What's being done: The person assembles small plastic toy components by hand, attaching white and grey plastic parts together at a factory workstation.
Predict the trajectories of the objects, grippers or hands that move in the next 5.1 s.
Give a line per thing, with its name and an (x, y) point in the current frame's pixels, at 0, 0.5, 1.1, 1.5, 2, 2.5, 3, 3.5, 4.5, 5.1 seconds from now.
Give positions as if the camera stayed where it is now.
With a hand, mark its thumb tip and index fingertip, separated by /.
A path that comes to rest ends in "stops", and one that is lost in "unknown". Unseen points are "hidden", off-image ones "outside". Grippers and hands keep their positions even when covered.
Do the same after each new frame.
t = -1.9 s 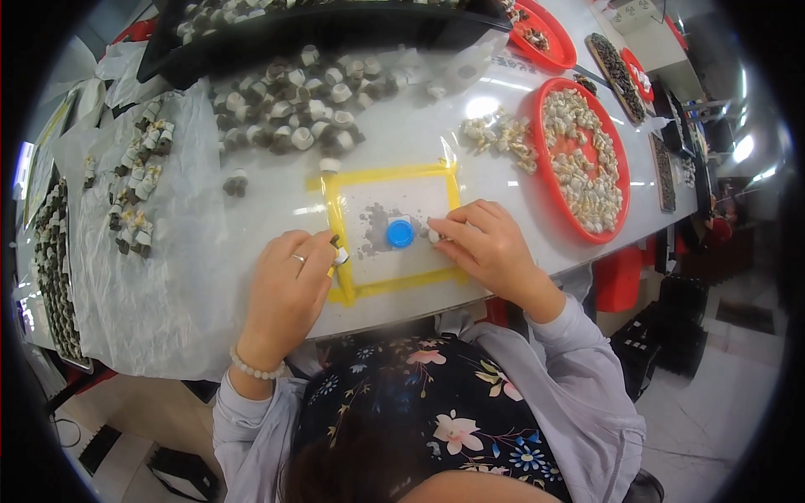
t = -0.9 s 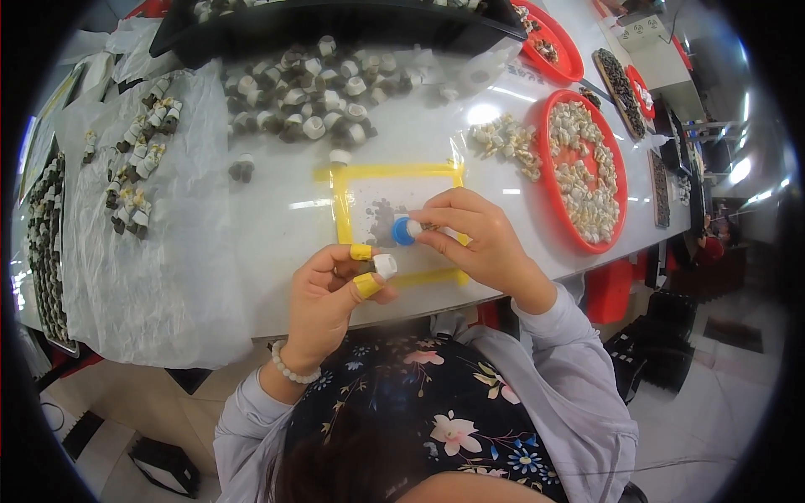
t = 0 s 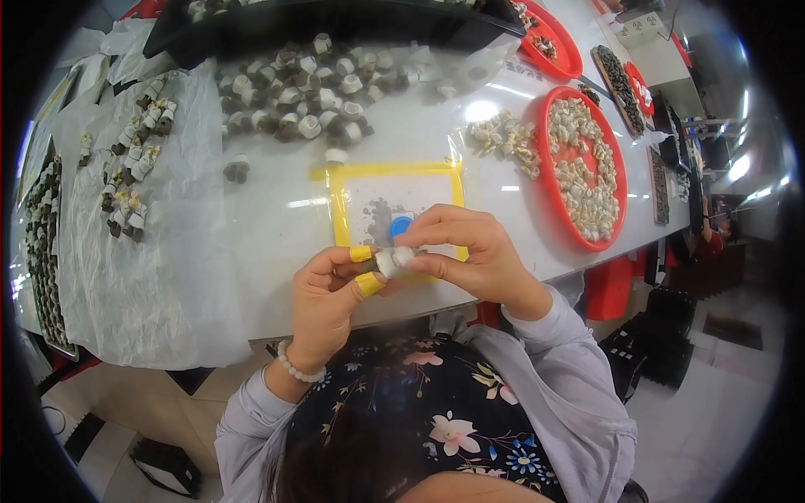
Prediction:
white and dark grey toy body: (381, 264) (385, 266) (136, 253) (133, 263) (139, 268) stops
small white and gold toy head: (404, 257) (403, 261) (138, 229) (139, 240) (143, 250) stops
white and dark grey toy body: (237, 170) (237, 170) (237, 170) (237, 170) (289, 209) (349, 251) (368, 259) (371, 264) (375, 263) (359, 280)
small white and gold toy head: hidden hidden hidden (447, 189) (452, 206) (443, 219) (417, 230) (403, 226) (395, 257) (383, 269)
left hand: (373, 279)/(371, 251) (380, 281)/(378, 263) (139, 274)/(125, 253) (134, 280)/(126, 257) (252, 199)/(256, 171) (347, 265)/(342, 236) (357, 268)/(357, 244) (360, 279)/(356, 251) (363, 274)/(360, 253) (348, 297)/(343, 272)
right hand: (415, 267)/(402, 243) (413, 272)/(399, 252) (488, 143)/(478, 119) (463, 204)/(450, 184) (459, 216)/(442, 193) (456, 223)/(453, 202) (426, 240)/(417, 219) (421, 239)/(404, 221) (407, 268)/(387, 243) (444, 206)/(440, 187)

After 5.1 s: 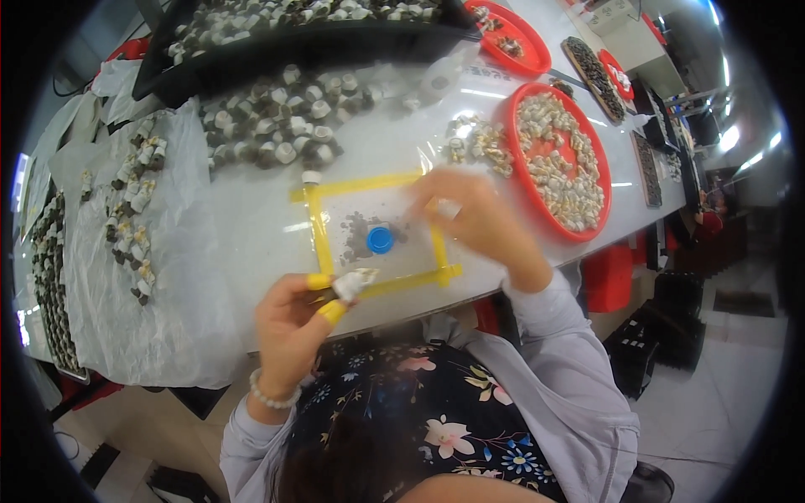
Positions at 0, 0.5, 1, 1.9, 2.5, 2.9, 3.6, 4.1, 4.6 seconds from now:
white and dark grey toy body: (343, 288) (135, 318) (133, 308) stops
small white and gold toy head: (365, 277) (134, 298) stops
white and dark grey toy body: (311, 179) (311, 179) (311, 179) (307, 189) (338, 273) (346, 273) (355, 277) (341, 281) (110, 314)
small white and gold toy head: hidden hidden (443, 183) (381, 233) (389, 235) (383, 247) (366, 272) (362, 272) (108, 295)
left hand: (335, 305)/(329, 282) (142, 336)/(129, 325) (273, 263)/(262, 222) (310, 212)/(308, 184) (326, 263)/(349, 252) (342, 272)/(351, 257) (355, 281)/(356, 265) (339, 286)/(339, 266) (118, 316)/(102, 310)
right hand: (420, 214)/(415, 196) (464, 170)/(461, 153) (457, 192)/(454, 175) (400, 248)/(385, 235) (401, 242)/(386, 226) (396, 257)/(382, 236) (381, 282)/(361, 262) (402, 259)/(388, 235) (467, 168)/(456, 147)

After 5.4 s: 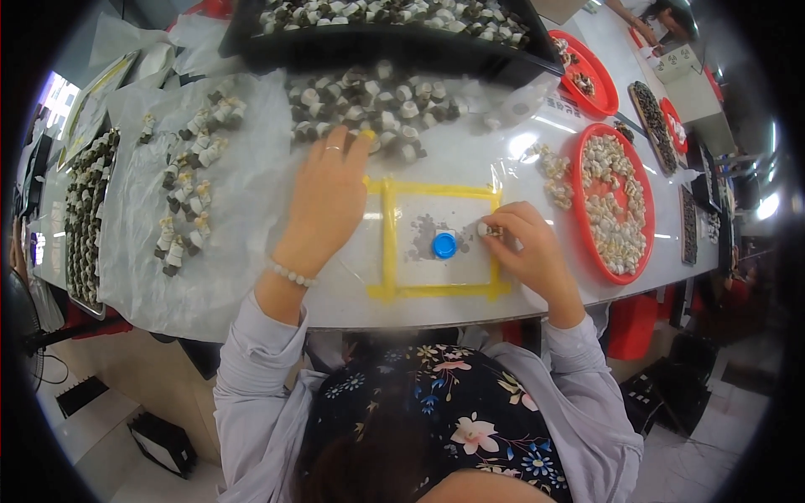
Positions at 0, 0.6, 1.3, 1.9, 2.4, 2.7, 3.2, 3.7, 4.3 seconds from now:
white and dark grey toy body: hidden (350, 216) (414, 257) (422, 263) (426, 274) (272, 244) (150, 226) hidden hidden
small white and gold toy head: (487, 230) (451, 244) (454, 243) (438, 257) (444, 269) (288, 223) (157, 210) hidden hidden
white and dark grey toy body: hidden (379, 165) (379, 165) (379, 165) (379, 165) (379, 165) (379, 165) (379, 165) (371, 259)
small white and gold toy head: hidden hidden hidden hidden hidden hidden (499, 212) (487, 223) (452, 244)
left hand: (354, 175)/(364, 141) (349, 232)/(339, 206) (406, 268)/(409, 243) (412, 275)/(413, 250) (416, 288)/(417, 265) (278, 268)/(259, 240) (152, 233)/(142, 217) (360, 186)/(367, 148) (373, 279)/(379, 247)
right hand: (493, 238)/(491, 221) (461, 253)/(453, 239) (462, 253)/(455, 230) (449, 268)/(438, 243) (455, 280)/(445, 260) (562, 197)/(560, 177) (506, 217)/(500, 199) (495, 231)/(489, 213) (459, 257)/(454, 241)

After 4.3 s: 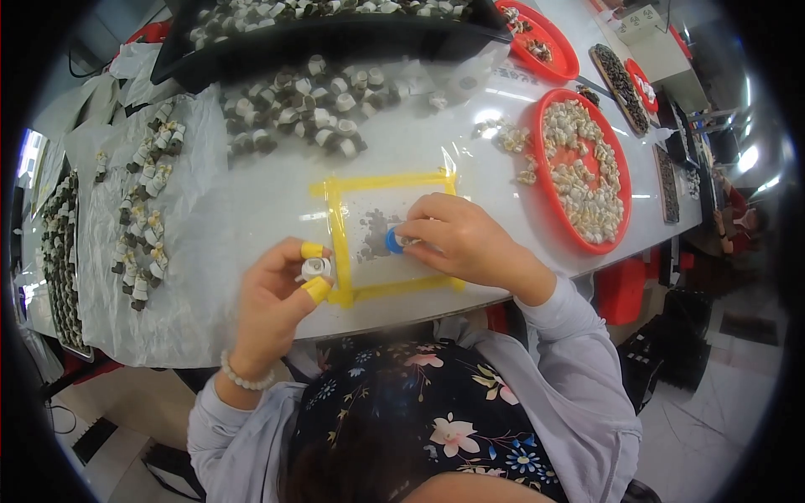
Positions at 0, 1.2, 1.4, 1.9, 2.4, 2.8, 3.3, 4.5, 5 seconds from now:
white and dark grey toy body: (314, 269) (375, 271) (379, 273) (372, 268) (310, 257) (301, 270) (365, 271) (385, 278) (161, 288)
small white and gold toy head: (405, 238) (392, 262) (392, 268) (392, 260) (319, 234) (312, 253) (386, 265) (404, 276) (171, 272)
left hand: (323, 287)/(324, 254) (371, 284)/(364, 262) (375, 286)/(371, 266) (358, 271)/(361, 262) (281, 253)/(316, 243) (276, 263)/(296, 251) (347, 271)/(368, 259) (378, 291)/(382, 274) (171, 299)/(152, 279)
right hand: (415, 249)/(407, 235) (405, 272)/(391, 250) (405, 275)/(387, 257) (431, 250)/(418, 227) (501, 183)/(492, 168) (463, 203)/(457, 178) (398, 277)/(367, 255) (406, 288)/(389, 262) (484, 218)/(475, 196)

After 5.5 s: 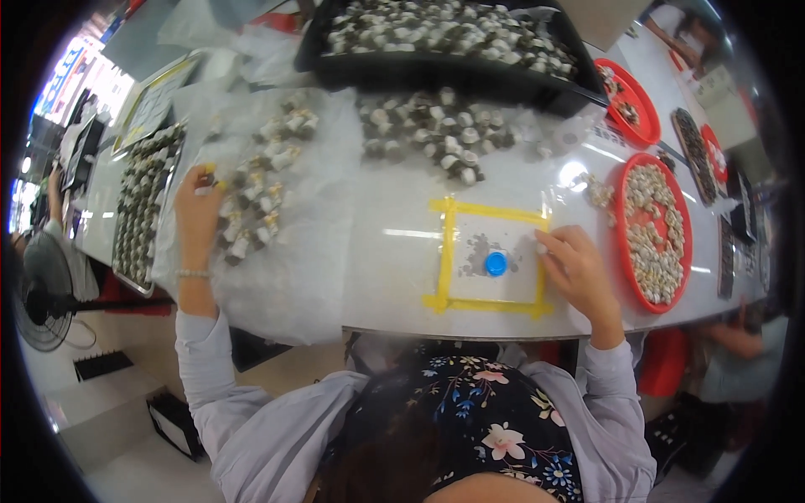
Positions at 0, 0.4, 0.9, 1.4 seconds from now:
small white and gold toy head: (542, 248) (538, 242) (532, 255) (500, 253)
white and dark grey toy body: hidden hidden (441, 160) (416, 273)
left hand: (217, 187)/(209, 170) (351, 170)/(360, 141) (422, 170)/(443, 155) (418, 281)/(419, 259)
right hand: (549, 259)/(545, 237) (541, 254)/(538, 236) (524, 266)/(523, 246) (506, 274)/(500, 262)

